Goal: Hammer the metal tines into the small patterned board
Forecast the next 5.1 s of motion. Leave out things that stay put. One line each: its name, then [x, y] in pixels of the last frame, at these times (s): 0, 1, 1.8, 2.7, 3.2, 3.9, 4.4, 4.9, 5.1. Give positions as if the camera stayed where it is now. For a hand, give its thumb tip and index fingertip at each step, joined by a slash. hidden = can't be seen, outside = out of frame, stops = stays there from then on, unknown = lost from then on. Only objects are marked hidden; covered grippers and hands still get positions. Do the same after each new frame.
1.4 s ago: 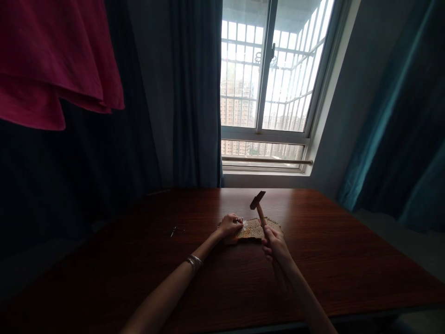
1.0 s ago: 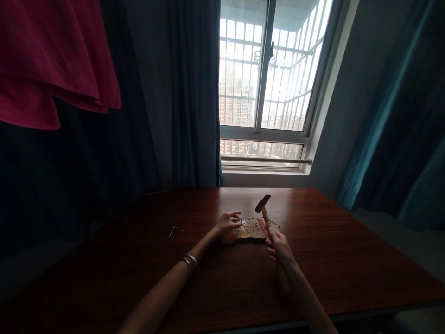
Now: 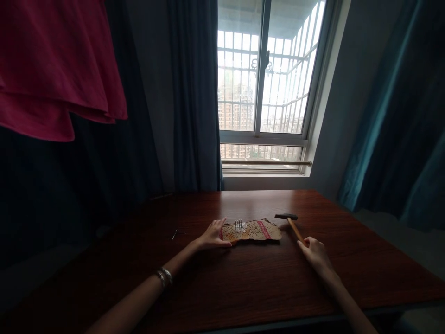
thin metal tine: hidden hidden hidden [175, 232] [221, 233] [241, 246] [242, 224] stops
left hand: [229, 246]/[228, 218] [224, 243]/[223, 218] [172, 235]/[171, 236] [174, 234]/[175, 235] [220, 234]/[221, 235] [242, 251]/[243, 253] [227, 232]/[227, 220] [237, 232]/[238, 223] [238, 230]/[239, 223]
right hand: [300, 242]/[302, 245] [296, 244]/[300, 247] [275, 260]/[270, 260] [277, 261]/[270, 258] [254, 251]/[250, 252] [241, 246]/[240, 248] [244, 219]/[243, 220] stops

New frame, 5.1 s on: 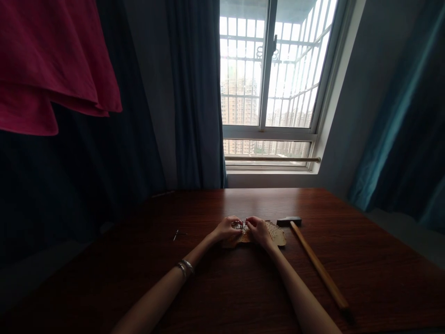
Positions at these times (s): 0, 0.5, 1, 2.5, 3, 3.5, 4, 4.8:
right hand: [247, 222]/[245, 223] [247, 222]/[244, 223] [247, 222]/[244, 223] [248, 223]/[245, 225] [247, 223]/[244, 225] [247, 223]/[244, 226] [247, 223]/[244, 225] [296, 226]/[295, 222]

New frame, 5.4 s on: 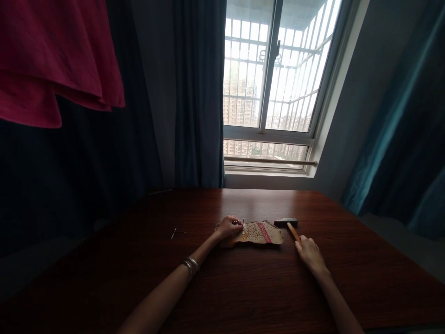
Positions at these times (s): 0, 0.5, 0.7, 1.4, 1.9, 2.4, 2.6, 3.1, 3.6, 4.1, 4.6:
wooden-handled hammer: [302, 249] [292, 236] [281, 236] [269, 234] [268, 236] [268, 232] [268, 236] stops
right hand: [299, 243]/[299, 243] [283, 225]/[283, 227] [270, 224]/[272, 227] [256, 218]/[256, 222] [255, 219]/[252, 222] stops

